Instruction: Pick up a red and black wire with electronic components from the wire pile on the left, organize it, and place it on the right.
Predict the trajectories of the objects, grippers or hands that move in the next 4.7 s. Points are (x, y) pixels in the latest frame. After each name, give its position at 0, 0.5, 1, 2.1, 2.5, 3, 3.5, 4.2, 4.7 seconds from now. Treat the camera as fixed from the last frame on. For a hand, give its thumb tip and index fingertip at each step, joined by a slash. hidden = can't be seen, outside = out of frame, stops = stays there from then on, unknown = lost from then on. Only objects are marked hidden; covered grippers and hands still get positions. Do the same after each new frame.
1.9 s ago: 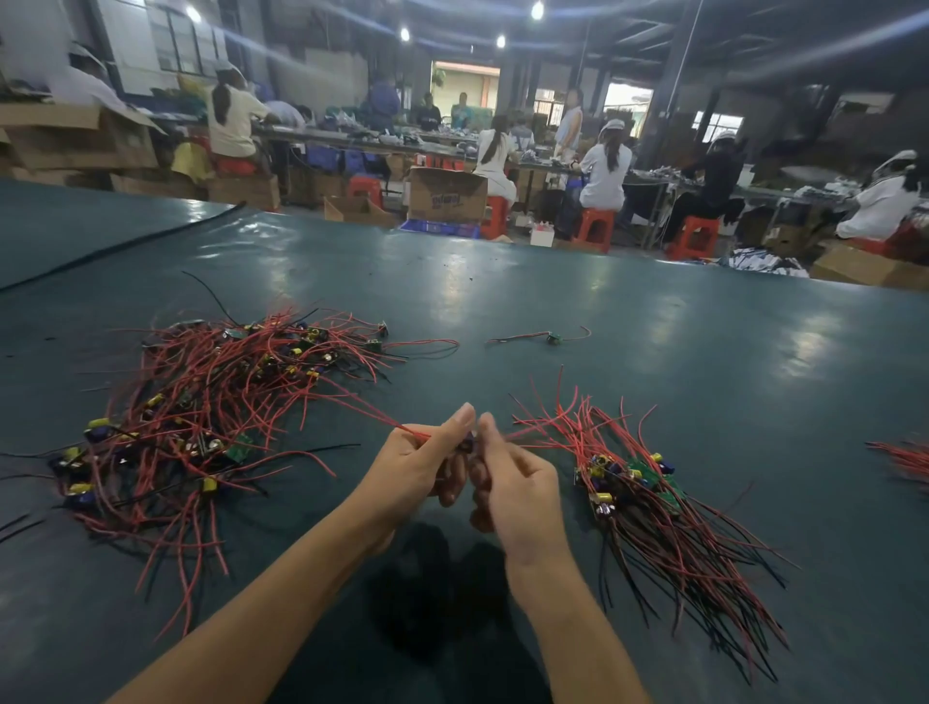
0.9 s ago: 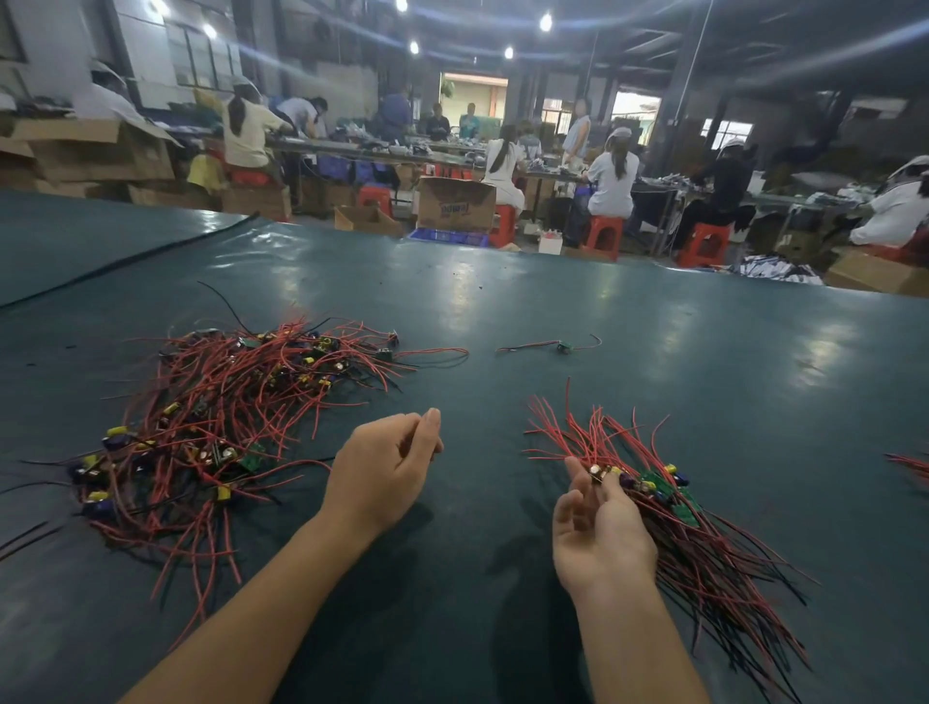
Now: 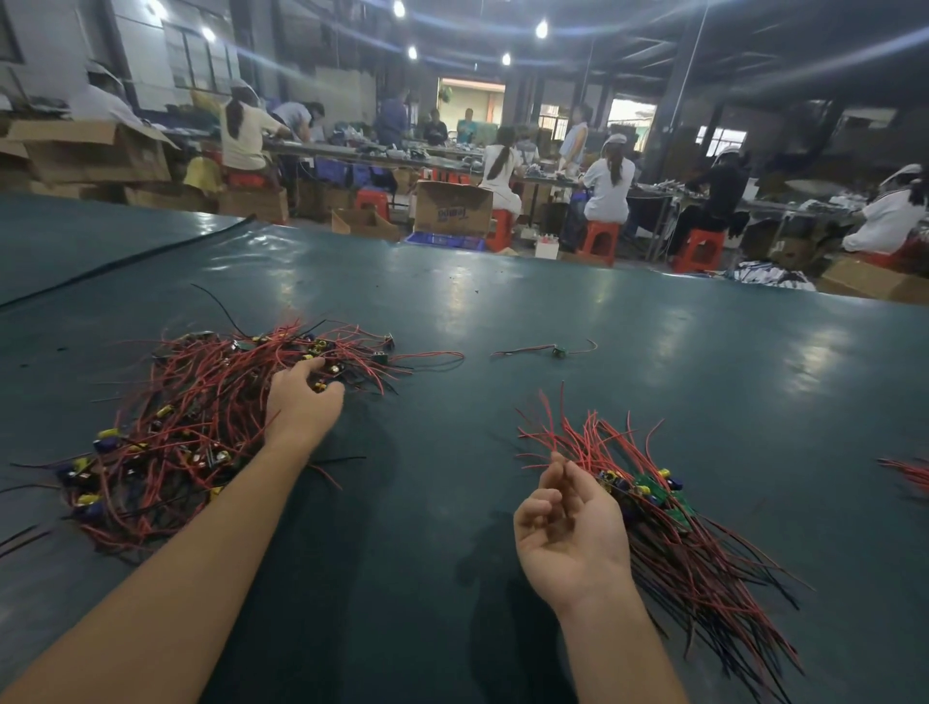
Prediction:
red and black wire with small circuit board: hidden hidden (338, 375) (421, 390) (442, 430) (489, 453) (486, 448) (493, 434) (496, 434)
left hand: (336, 382)/(320, 359) (313, 371)/(289, 349) (337, 364)/(332, 357) (431, 402)/(431, 390) (452, 461)/(472, 436) (508, 450)/(511, 464) (481, 426)/(500, 454) (483, 418)/(504, 445) (485, 417)/(513, 443)
right hand: (556, 458)/(548, 454) (553, 458)/(544, 453) (555, 457)/(543, 452) (507, 442)/(483, 456) (472, 448)/(453, 467) (509, 440)/(485, 453) (515, 438)/(496, 448) (585, 430)/(568, 428) (612, 435)/(601, 417)

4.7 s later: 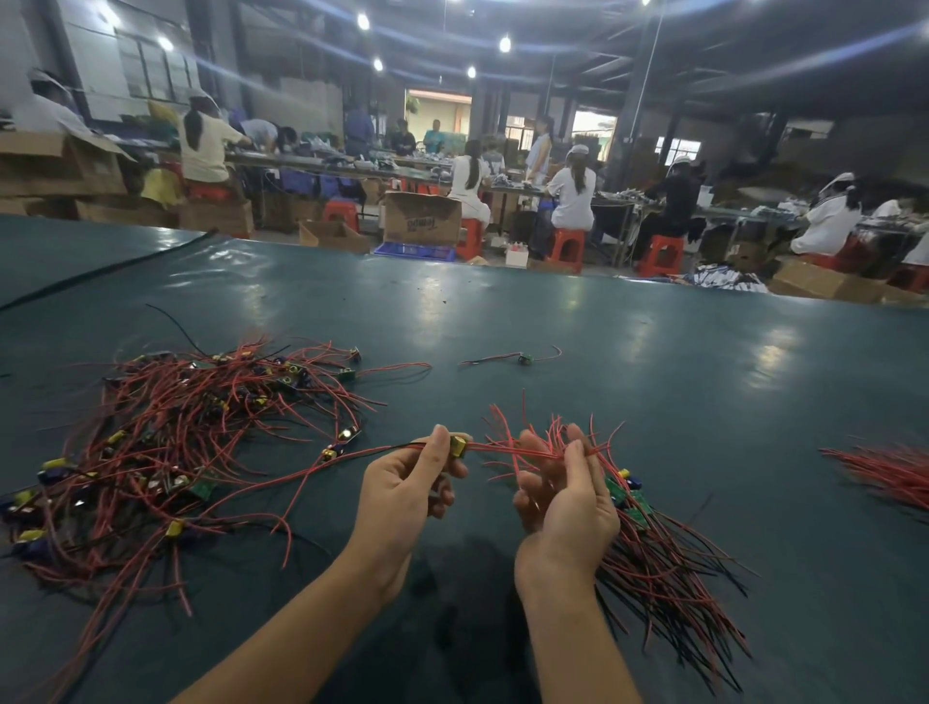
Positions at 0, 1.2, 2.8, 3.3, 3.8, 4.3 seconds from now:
red and black wire with small circuit board: (457, 446) (453, 441) (446, 452) (454, 462) (452, 470) (443, 463)
left hand: (444, 430)/(473, 453) (439, 425)/(462, 450) (461, 444)/(458, 514) (453, 438)/(455, 502) (453, 442)/(432, 503) (452, 441)/(445, 495)
right hand: (569, 441)/(558, 424) (569, 445)/(549, 444) (472, 447)/(456, 456) (456, 452)/(452, 442) (542, 436)/(540, 443) (491, 431)/(472, 450)

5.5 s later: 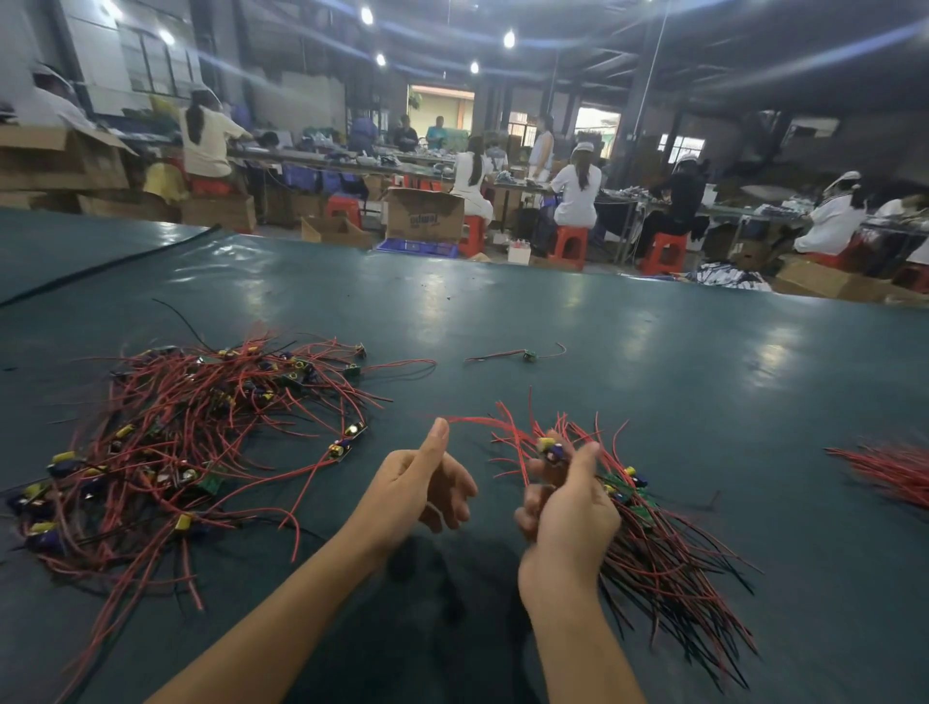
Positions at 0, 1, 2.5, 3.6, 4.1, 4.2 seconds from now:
red and black wire with small circuit board: (550, 449) (585, 480) hidden hidden hidden hidden
red and black wire with small circuit board: (354, 430) (354, 430) (535, 434) (442, 462) (460, 469) (458, 470)
left hand: (444, 417)/(476, 497) (354, 458)/(343, 409) (358, 442)/(363, 405) (473, 446)/(474, 498) (469, 449)/(459, 506) (467, 449)/(454, 506)
right hand: (587, 439)/(537, 443) (568, 476)/(568, 487) (531, 436)/(522, 435) (456, 453)/(440, 458) (487, 445)/(488, 454) (503, 443)/(506, 452)

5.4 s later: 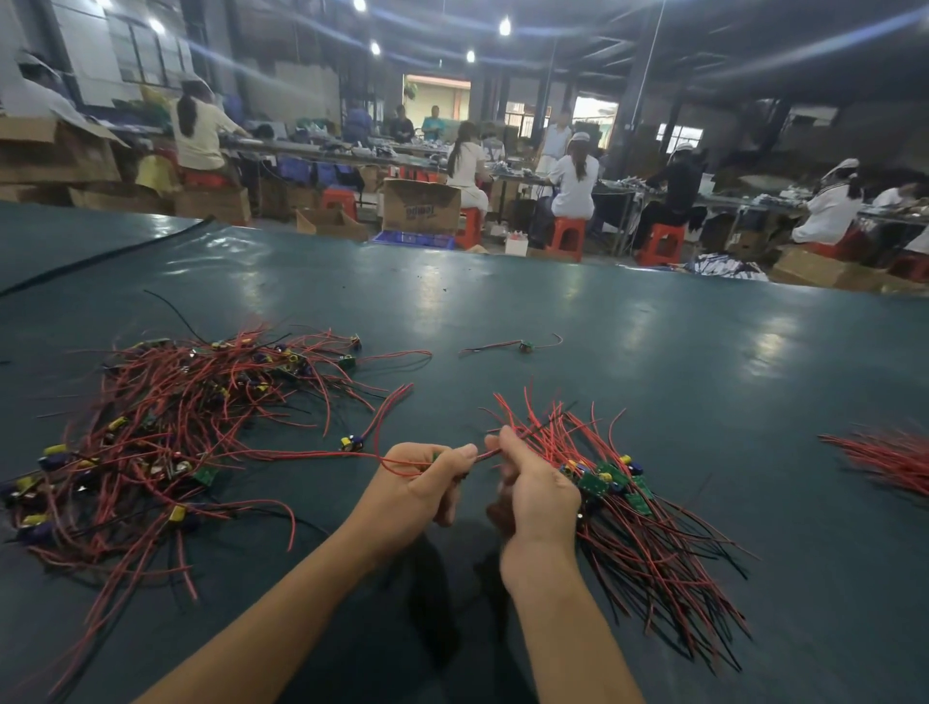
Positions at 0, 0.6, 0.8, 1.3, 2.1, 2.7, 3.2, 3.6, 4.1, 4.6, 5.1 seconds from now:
red and black wire with small circuit board: (457, 464) (428, 442) (427, 445) (458, 461) (459, 432) (428, 427) (443, 443) (454, 450) (458, 456) (460, 461) (447, 451)
left hand: (474, 445)/(452, 501) (444, 422)/(424, 471) (442, 418)/(422, 473) (474, 435)/(454, 502) (472, 463)/(467, 469) (449, 421)/(476, 434) (460, 427)/(464, 470) (466, 432)/(443, 483) (474, 441)/(442, 487) (479, 455)/(445, 495) (458, 432)/(457, 481)
right hand: (495, 427)/(481, 443) (556, 427)/(557, 443) (547, 409)/(513, 434) (457, 440)/(442, 459) (441, 439)/(447, 420) (480, 423)/(440, 451) (471, 422)/(443, 441) (517, 415)/(494, 421) (562, 414)/(557, 405) (594, 423)/(587, 409) (456, 426)/(440, 435)

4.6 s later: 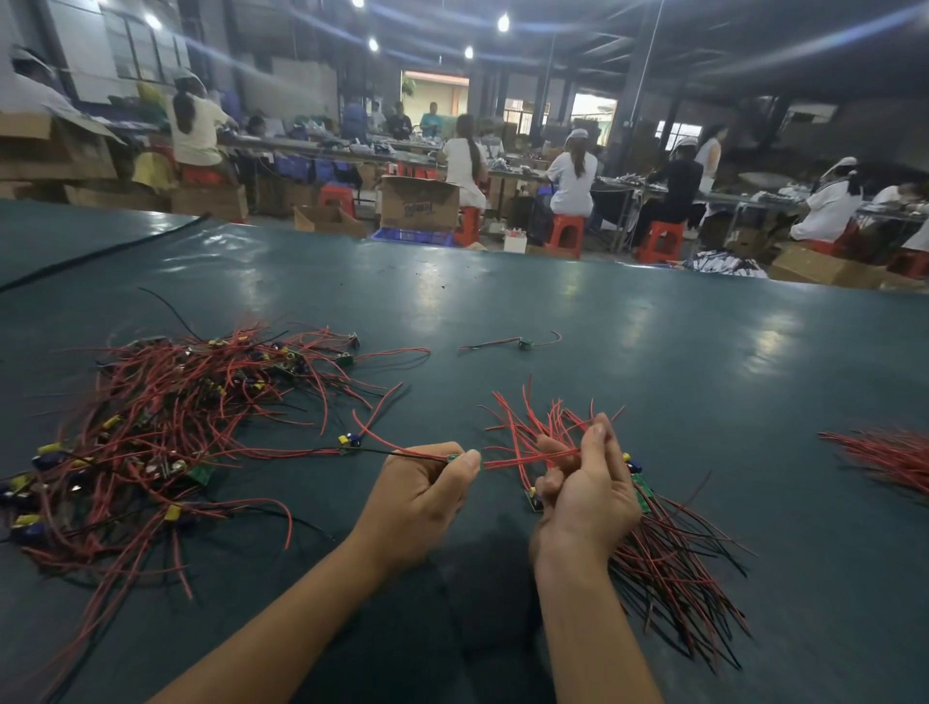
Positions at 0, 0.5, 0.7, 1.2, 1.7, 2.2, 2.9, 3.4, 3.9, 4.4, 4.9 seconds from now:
red and black wire with small circuit board: (459, 460) (446, 450) (448, 454) (450, 457) (463, 452) (568, 459) (575, 468) (575, 468) (575, 468) (575, 468) hidden
red and black wire with small circuit board: (350, 440) (350, 440) (350, 440) (350, 440) (350, 440) (373, 432) (404, 421) (464, 454) (449, 452) (446, 455) (438, 448)
left hand: (478, 454)/(443, 494) (457, 431)/(455, 480) (468, 445)/(452, 494) (473, 451)/(447, 493) (479, 468)/(476, 402) (400, 442)/(396, 411) (416, 430)/(414, 382) (460, 463)/(466, 423) (458, 422)/(444, 500) (453, 427)/(446, 495) (448, 423)/(436, 489)
right hand: (593, 421)/(587, 407) (455, 425)/(439, 434) (490, 416)/(464, 426) (580, 412)/(552, 416) (466, 421)/(449, 448) (554, 449)/(555, 473) (447, 446)/(437, 454) (476, 436)/(459, 449) (454, 440)/(441, 456) (475, 434)/(470, 446) (528, 421)/(528, 420)

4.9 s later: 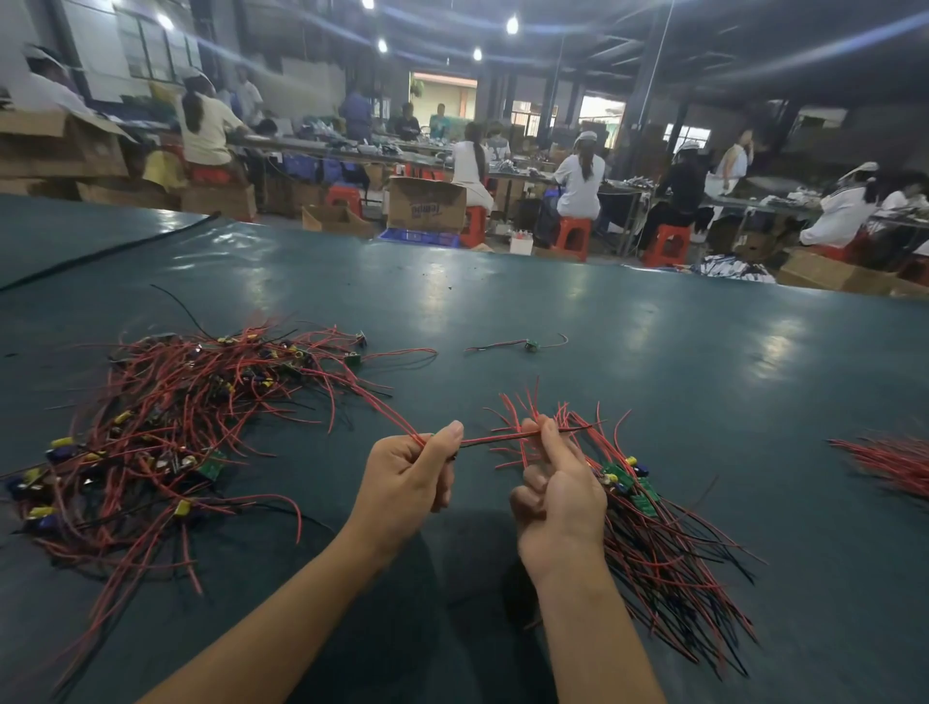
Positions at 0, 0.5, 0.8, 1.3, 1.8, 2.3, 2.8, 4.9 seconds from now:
red and black wire with small circuit board: (447, 447) (448, 448) (448, 450) (447, 433) (439, 453) (472, 454) (462, 448) (495, 465)
left hand: (456, 423)/(444, 488) (466, 418)/(445, 490) (467, 416)/(445, 490) (453, 415)/(465, 448) (460, 430)/(444, 469) (476, 486)/(490, 485) (463, 431)/(461, 487) (488, 411)/(488, 399)
right hand: (536, 422)/(535, 421) (562, 424)/(554, 424) (576, 430)/(556, 430) (613, 413)/(552, 404) (453, 436)/(440, 459) (495, 432)/(485, 448) (472, 438)/(466, 453) (446, 467)/(439, 481)

